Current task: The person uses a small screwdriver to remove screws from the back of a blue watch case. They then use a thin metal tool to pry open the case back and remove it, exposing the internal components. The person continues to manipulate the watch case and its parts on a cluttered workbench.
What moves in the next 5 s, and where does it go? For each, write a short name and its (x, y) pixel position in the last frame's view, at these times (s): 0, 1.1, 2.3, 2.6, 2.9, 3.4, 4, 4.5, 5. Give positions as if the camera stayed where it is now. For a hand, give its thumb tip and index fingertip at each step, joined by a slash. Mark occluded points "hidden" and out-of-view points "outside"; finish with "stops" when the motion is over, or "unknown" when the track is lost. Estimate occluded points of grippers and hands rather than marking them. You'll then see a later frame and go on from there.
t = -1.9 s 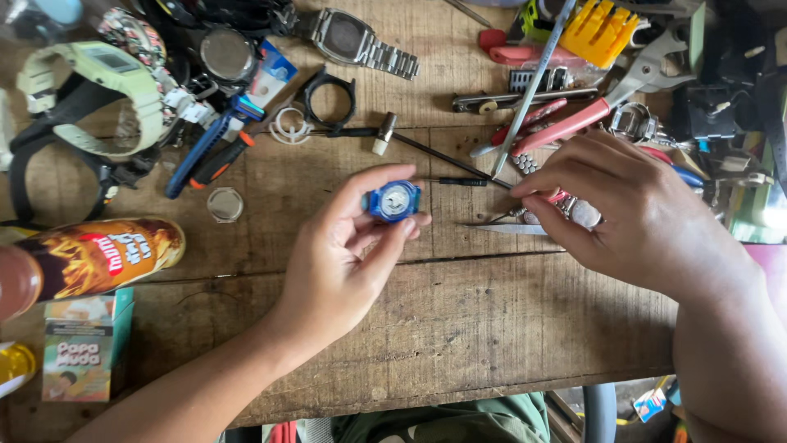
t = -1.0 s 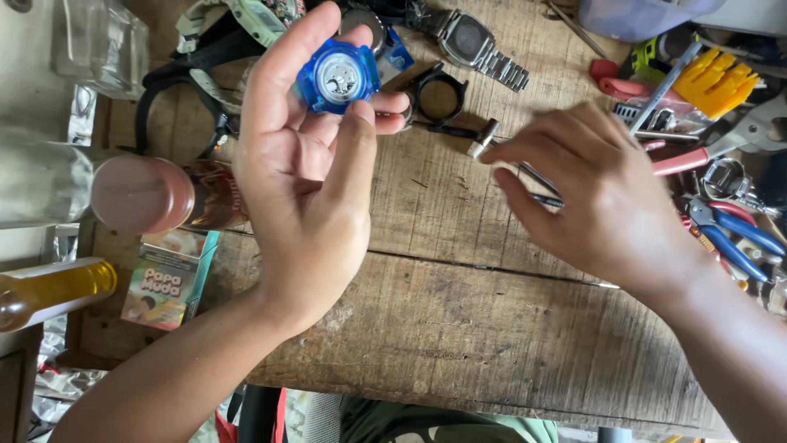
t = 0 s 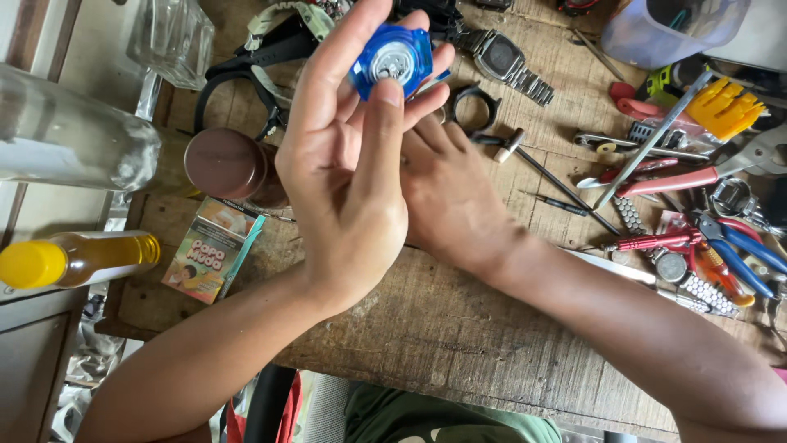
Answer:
blue watch case: (392, 63) (537, 188) (539, 200) (544, 204) (547, 208) (540, 212) (539, 208) (531, 213) (529, 212)
round metal case back: hidden (547, 216) (571, 200) (547, 218) (548, 218) (545, 213) (542, 208) (535, 213) (533, 211)
left hand: (390, 89)/(372, 6) (532, 208)/(546, 160) (535, 226)/(547, 172) (541, 229)/(556, 178) (546, 230)/(563, 185) (541, 220)/(558, 187) (542, 220)/(554, 202) stops
right hand: (379, 181)/(382, 155) (567, 222)/(560, 210) (585, 214)/(586, 190) (569, 226)/(566, 207) (560, 224)/(564, 207) (561, 230)/(565, 203) (574, 225)/(577, 203) (531, 244)/(555, 208) (537, 244)/(548, 214)

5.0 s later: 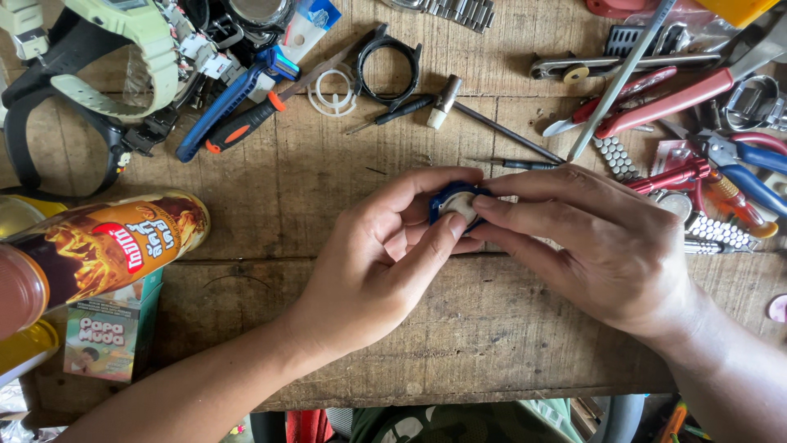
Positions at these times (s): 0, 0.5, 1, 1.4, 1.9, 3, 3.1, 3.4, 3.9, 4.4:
blue watch case: (460, 207) (464, 215) (446, 210) (402, 206) (387, 197) stops
round metal case back: (461, 208) (465, 220) (451, 215) (399, 206) (383, 196) stops
small black precision screwdriver: (519, 164) (519, 164) (519, 164) (519, 164) (516, 157) (455, 180) (454, 179) (452, 180) (471, 192) (492, 174)
left hand: (465, 224)/(485, 180) (469, 244)/(475, 198) (452, 227)/(444, 222) (397, 218)/(393, 211) (377, 205)/(372, 176) (378, 212)/(376, 220) (382, 213)/(378, 223) (390, 214)/(389, 218) (382, 211)/(384, 230) (379, 210)/(381, 224)
right hand: (482, 238)/(486, 204) (488, 232)/(492, 192) (520, 203)/(533, 174) (524, 169)/(530, 160) (525, 170)/(542, 141) (427, 169)/(427, 161) (430, 170)/(432, 159) (445, 167)/(437, 164) (430, 175)/(434, 165) (456, 166)/(452, 153)

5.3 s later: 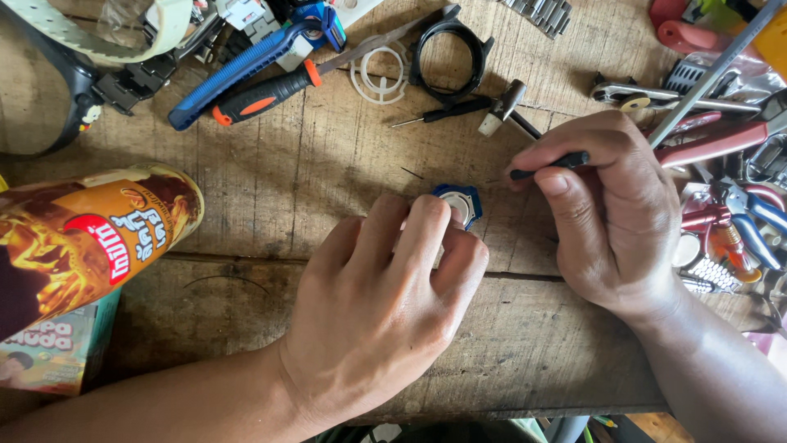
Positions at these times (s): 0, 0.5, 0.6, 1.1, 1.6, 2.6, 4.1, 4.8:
blue watch case: (456, 206) (456, 205) (456, 205) (456, 207) (455, 208) (440, 214) (444, 214) (449, 215)
small black precision screwdriver: (541, 167) (542, 167) (544, 168) (535, 203) (526, 200) (502, 201) (527, 233) (523, 227)
left hand: (444, 227)/(445, 248) (444, 227)/(445, 248) (445, 226)/(445, 250) (440, 233)/(441, 254) (438, 233)/(446, 245) (446, 226)/(433, 246) (458, 219)/(427, 259) (445, 226)/(435, 256)
right hand: (547, 168)/(531, 159) (553, 167)/(534, 158) (556, 168)/(536, 158) (493, 190)/(498, 179) (490, 182)/(504, 179) (475, 198)/(476, 185) (477, 199)/(475, 193) (477, 200)/(479, 192)

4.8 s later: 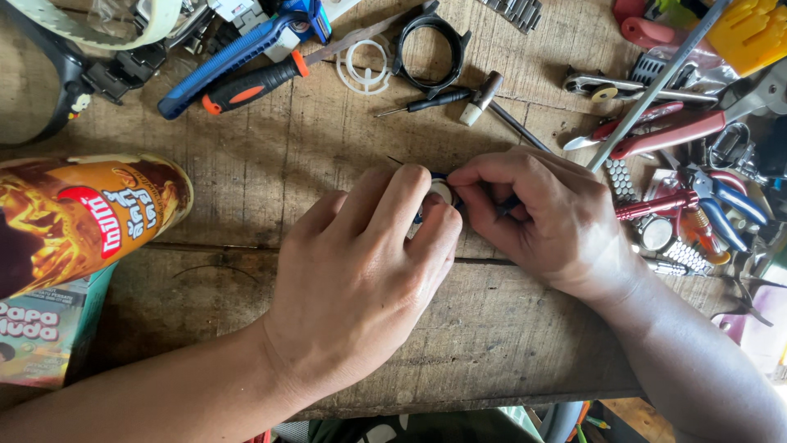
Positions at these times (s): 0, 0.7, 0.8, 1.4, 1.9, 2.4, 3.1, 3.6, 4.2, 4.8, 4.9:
blue watch case: (437, 194) (440, 194) (439, 193) (438, 194) (445, 193) (457, 194) (456, 192) (451, 191) stops
round metal case back: (438, 193) (440, 193) (440, 192) (440, 195) (443, 194) (456, 195) (454, 191) stops
small black precision screwdriver: (507, 206) (509, 189) (507, 186) (501, 186) (516, 180) (519, 200) stops
left hand: (433, 206)/(425, 233) (436, 207)/(425, 232) (441, 206)/(426, 233) (453, 210)/(425, 237) (455, 212)/(425, 235) (473, 213)/(443, 226) (472, 209)/(439, 226) (468, 210)/(436, 227) stops
right hand: (462, 185)/(464, 176) (464, 194)/(469, 172) (464, 192)/(466, 173) (464, 186)/(463, 176) (480, 186)/(471, 159) (705, 76)/(723, 43) outside outside outside outside outside

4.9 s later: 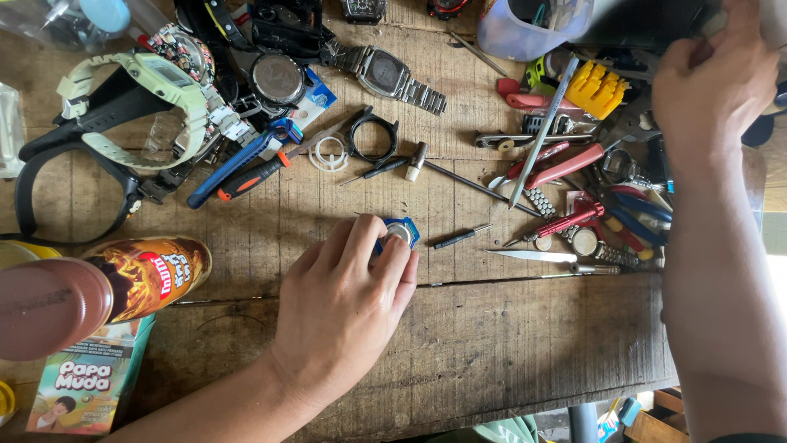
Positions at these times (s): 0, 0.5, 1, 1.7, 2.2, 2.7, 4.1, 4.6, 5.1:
right hand: (698, 47)/(714, 7) (697, 56)/(685, 35) (691, 62)/(676, 35) (689, 65)/(668, 33) (693, 66)/(669, 38) (691, 46)/(708, 80) (672, 71)/(652, 38) (672, 72)/(663, 23) (686, 77)/(663, 47)

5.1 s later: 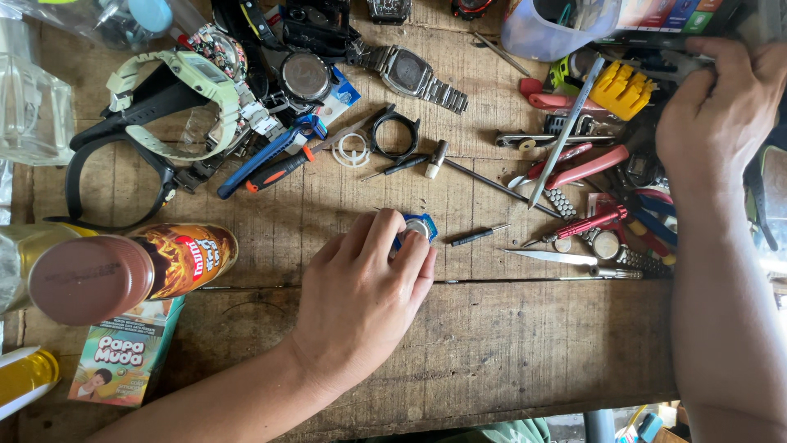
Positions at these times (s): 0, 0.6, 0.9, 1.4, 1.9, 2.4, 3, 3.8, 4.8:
left hand: (433, 242)/(412, 253) (428, 244)/(406, 258) (427, 242)/(405, 258) (433, 242)/(411, 256) (435, 242)/(412, 256) (435, 242)/(412, 256) (429, 248)/(409, 256) (418, 247)/(405, 261) (405, 234)/(406, 232)
right hand: (716, 78)/(692, 47) (710, 75)/(688, 49) (707, 76)/(686, 50) (703, 73)/(682, 39) (708, 71)/(694, 44) (708, 74)/(698, 44) (692, 78)/(682, 50) (421, 235)/(418, 216) (438, 218)/(435, 213)

